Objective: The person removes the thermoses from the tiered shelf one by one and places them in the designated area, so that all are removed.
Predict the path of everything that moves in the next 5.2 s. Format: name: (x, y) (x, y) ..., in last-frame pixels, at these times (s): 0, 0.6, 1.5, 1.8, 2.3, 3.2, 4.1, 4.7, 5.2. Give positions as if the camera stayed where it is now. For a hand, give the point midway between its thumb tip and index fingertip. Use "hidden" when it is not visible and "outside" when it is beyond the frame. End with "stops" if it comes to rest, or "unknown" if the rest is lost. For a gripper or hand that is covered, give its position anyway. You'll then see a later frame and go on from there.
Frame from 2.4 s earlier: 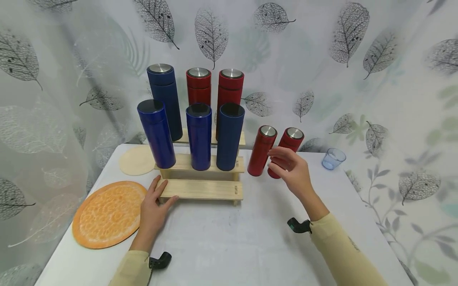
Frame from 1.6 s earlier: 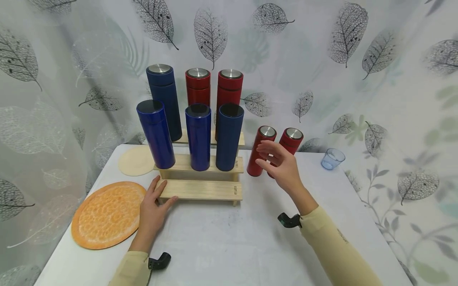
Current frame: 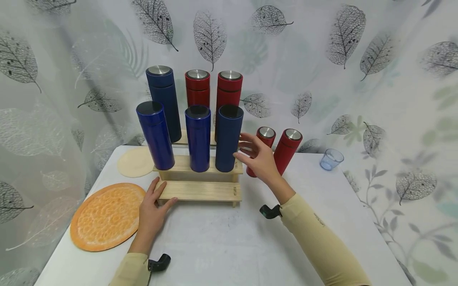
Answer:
matte navy thermos with black lid: (228, 139) (228, 139) (228, 139) (228, 138) (228, 139) (234, 139) (247, 139) (255, 140) (263, 142)
right hand: (239, 144) (235, 143) (232, 143) (232, 143) (233, 143) (238, 144) (251, 144) (258, 145) (267, 146)

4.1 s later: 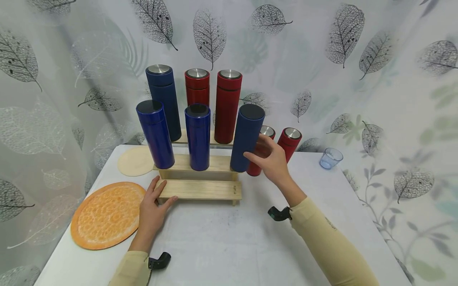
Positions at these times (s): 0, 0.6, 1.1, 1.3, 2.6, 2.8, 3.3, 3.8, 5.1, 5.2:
matte navy thermos with black lid: (246, 138) (254, 139) (262, 141) (265, 141) (285, 142) (287, 143) (296, 143) (305, 145) (316, 147) (316, 147)
right hand: (251, 143) (258, 144) (266, 145) (269, 145) (288, 148) (290, 148) (298, 148) (307, 149) (318, 151) (318, 151)

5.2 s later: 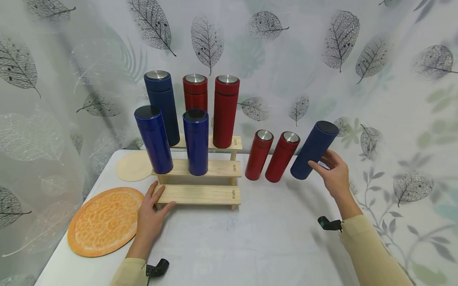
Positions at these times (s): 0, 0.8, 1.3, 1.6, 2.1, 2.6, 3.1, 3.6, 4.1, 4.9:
matte navy thermos with black lid: (314, 150) (309, 154) (306, 158) stops
right hand: (316, 154) (312, 157) (309, 161) (309, 161) (308, 161) (308, 162) (308, 162) (313, 163) (321, 162) (308, 157)

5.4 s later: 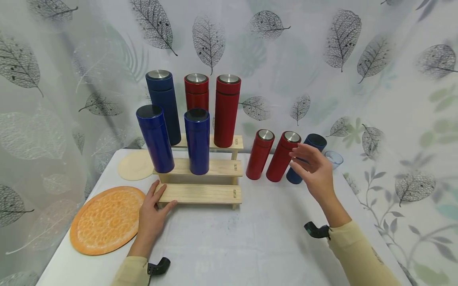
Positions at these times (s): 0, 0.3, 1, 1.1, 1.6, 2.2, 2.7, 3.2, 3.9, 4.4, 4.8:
right hand: (297, 154) (287, 152) (270, 149) (267, 149) (257, 145) (243, 141) (233, 141) (226, 142) (219, 143) (215, 143) (209, 143)

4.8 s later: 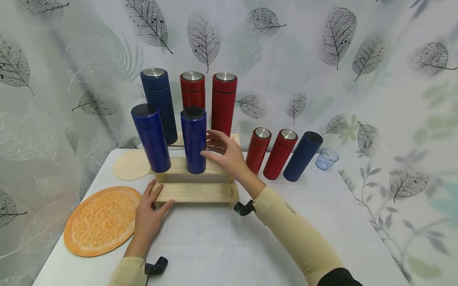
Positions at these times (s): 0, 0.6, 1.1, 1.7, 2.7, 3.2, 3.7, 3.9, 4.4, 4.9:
glossy blue thermos with black lid: (195, 141) (194, 141) (195, 141) (194, 141) (209, 141) (216, 142) (223, 143) (226, 142) (234, 143) (246, 144)
right hand: (206, 141) (202, 142) (200, 142) (200, 142) (214, 143) (221, 144) (227, 144) (231, 144) (239, 145) (250, 147)

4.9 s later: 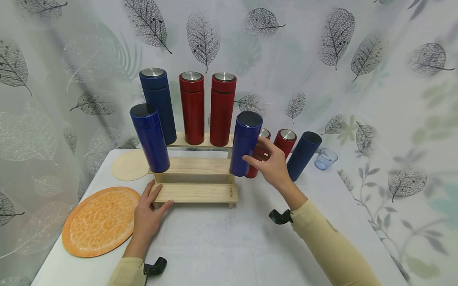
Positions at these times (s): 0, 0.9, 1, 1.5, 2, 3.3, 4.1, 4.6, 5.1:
glossy blue thermos with black lid: (245, 144) (259, 150) (260, 151) (260, 159) (260, 166) (259, 170) stops
right hand: (249, 147) (264, 152) (265, 153) (265, 161) (264, 168) (263, 171) stops

